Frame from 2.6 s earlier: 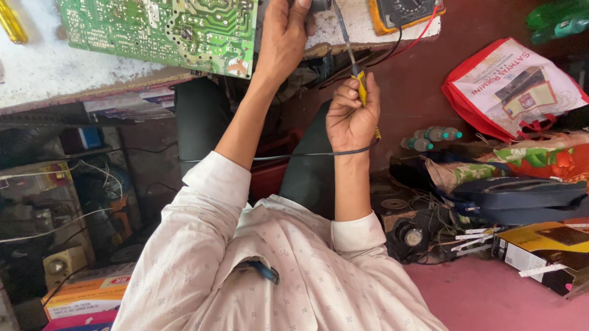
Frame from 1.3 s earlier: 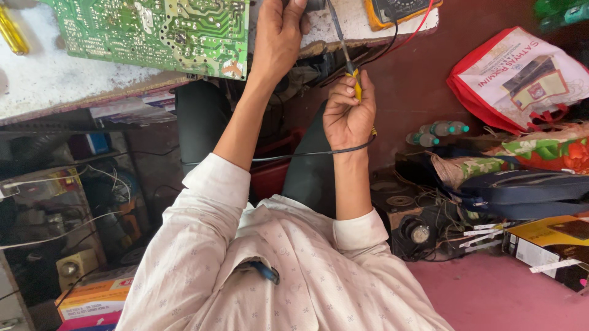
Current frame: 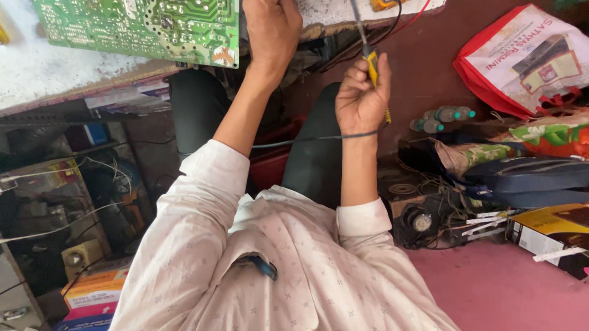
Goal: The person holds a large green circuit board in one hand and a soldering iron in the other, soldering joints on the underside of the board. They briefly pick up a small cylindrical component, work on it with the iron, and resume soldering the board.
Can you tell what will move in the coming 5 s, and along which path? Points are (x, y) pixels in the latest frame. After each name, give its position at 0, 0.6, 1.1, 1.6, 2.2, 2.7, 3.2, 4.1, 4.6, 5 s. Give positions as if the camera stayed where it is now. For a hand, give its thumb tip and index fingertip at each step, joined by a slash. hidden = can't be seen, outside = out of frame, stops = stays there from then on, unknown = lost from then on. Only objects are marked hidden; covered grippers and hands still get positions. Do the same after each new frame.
yellow soldering iron: (370, 57) (362, 47) (354, 47) (350, 51) (349, 49) (349, 49) (354, 51) (384, 55) (100, 46) outside
black cylindrical capacitor: hidden hidden hidden hidden hidden hidden hidden (306, 21) (188, 130) (116, 160)
right hand: (386, 58)/(372, 60) (385, 48)/(368, 52) (374, 49)/(356, 57) (367, 50)/(351, 58) (366, 49)/(350, 58) (366, 50)/(350, 58) (371, 53)/(355, 58) (406, 55)/(389, 60) (113, 37)/(121, 39) outside

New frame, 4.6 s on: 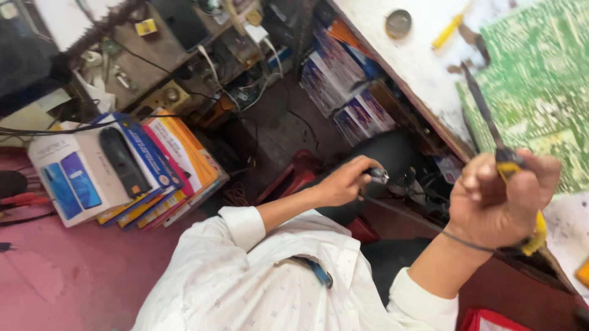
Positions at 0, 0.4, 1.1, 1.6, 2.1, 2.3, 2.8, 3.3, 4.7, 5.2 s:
yellow soldering iron: (506, 161) (443, 76) (448, 88) (433, 174) (433, 181) (431, 181) (431, 184) (433, 188) (441, 198) (513, 277)
black cylindrical capacitor: (377, 175) (316, 125) (357, 87) (391, 103) (402, 112) (402, 113) (403, 115) (406, 119) (408, 123) (422, 149)
left hand: (368, 179)/(380, 172) (312, 130)/(319, 119) (354, 93)/(362, 77) (388, 110)/(395, 94) (397, 118)/(405, 104) (397, 119)/(406, 105) (398, 122)/(407, 108) (401, 125)/(410, 112) (403, 127)/(413, 116) (413, 138)/(430, 149)
right hand: (535, 180)/(520, 174) (444, 53)/(443, 68) (441, 58)/(439, 68) (454, 178)/(438, 185) (452, 186)/(435, 193) (450, 186)/(435, 193) (450, 188)/(436, 193) (451, 192)/(438, 198) (460, 206)/(449, 213) (519, 289)/(509, 276)

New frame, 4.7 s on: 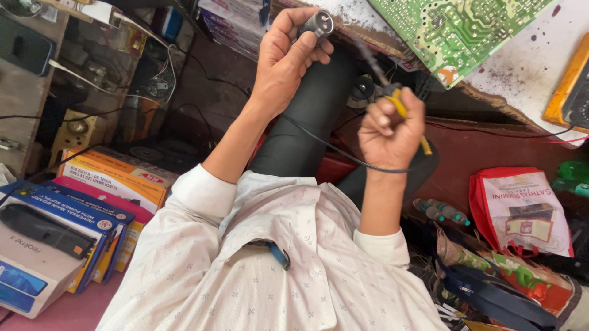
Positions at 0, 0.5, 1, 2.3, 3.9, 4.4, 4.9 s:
yellow soldering iron: (392, 94) (496, 136) (430, 147) (408, 151) (501, 168) (491, 168) (472, 107)
black cylindrical capacitor: (317, 27) (345, 51) (363, 65) (365, 70) hidden hidden hidden
left hand: (312, 35)/(318, 15) (328, 43)/(354, 47) (351, 56)/(367, 60) (359, 69)/(370, 63) unknown
right hand: (415, 94)/(406, 107) (505, 145)/(491, 136) (441, 152)/(443, 147) (403, 156)/(413, 151) (529, 181)/(514, 180) (509, 167)/(495, 184) (500, 115)/(489, 101)

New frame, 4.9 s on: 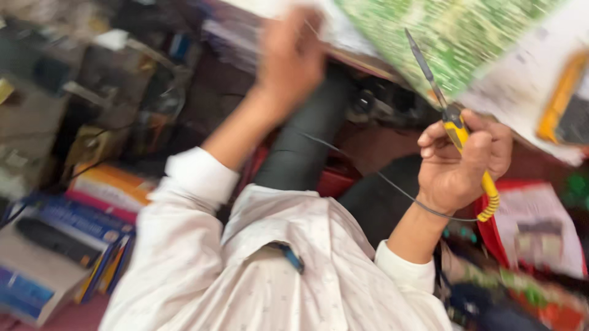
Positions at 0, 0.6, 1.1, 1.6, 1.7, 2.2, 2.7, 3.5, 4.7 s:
large green circuit board: (442, 37) (442, 37) (442, 37) (418, 53) (425, 53) (451, 54) (444, 56) (429, 56) (466, 91)
yellow soldering iron: (454, 124) outside (395, 40) (468, 155) (465, 152) (465, 160) (464, 162) (459, 161) (474, 181)
left hand: (319, 17)/(314, 12) (308, 101)/(311, 96) (314, 48)/(296, 13) (354, 33)/(348, 12) (351, 32)/(347, 6) (348, 14)/outside (341, 6)/outside outside outside
right hand: (479, 131)/(469, 118) outside (417, 33)/(407, 27) (469, 153)/(474, 148) (466, 150)/(472, 145) (466, 159)/(474, 157) (462, 163)/(473, 159) (463, 161)/(464, 162) (487, 184)/(482, 181)

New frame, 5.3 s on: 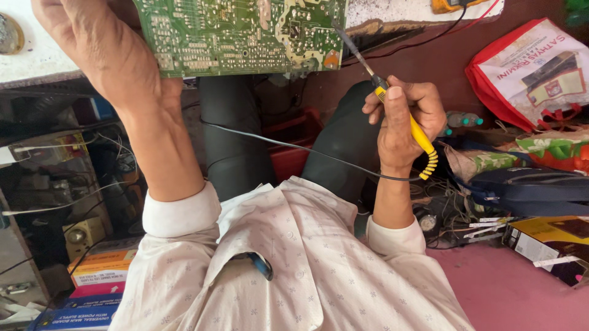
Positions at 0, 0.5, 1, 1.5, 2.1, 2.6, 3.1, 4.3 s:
yellow soldering iron: (384, 92) (382, 95) (400, 91) (421, 59) (394, 87) (392, 88) (422, 74) (395, 87)
left hand: outside outside outside (104, 0)/(126, 14) (128, 16)/(122, 22) (128, 16)/(122, 22) (124, 15)/(119, 21) (122, 15)/(123, 21)
right hand: (396, 89)/(394, 87) (397, 91)/(393, 90) (421, 91)/(409, 90) (441, 58)/(426, 58) (414, 84)/(408, 84) (410, 85)/(405, 86) (441, 67)/(422, 70) (414, 83)/(410, 85)

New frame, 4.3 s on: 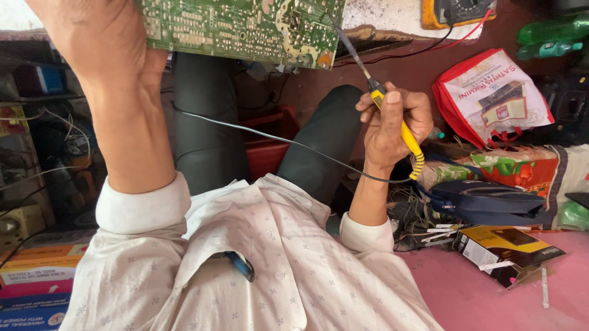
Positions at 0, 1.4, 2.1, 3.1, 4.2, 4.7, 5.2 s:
yellow soldering iron: (379, 97) (389, 96) (380, 95) (410, 88) (382, 92) (415, 86) (408, 86)
right hand: (397, 94)/(392, 96) (409, 96)/(401, 97) (396, 90)/(391, 96) (430, 87)/(416, 85) (399, 84)/(393, 90) (431, 82)/(415, 80) (426, 84)/(412, 83)

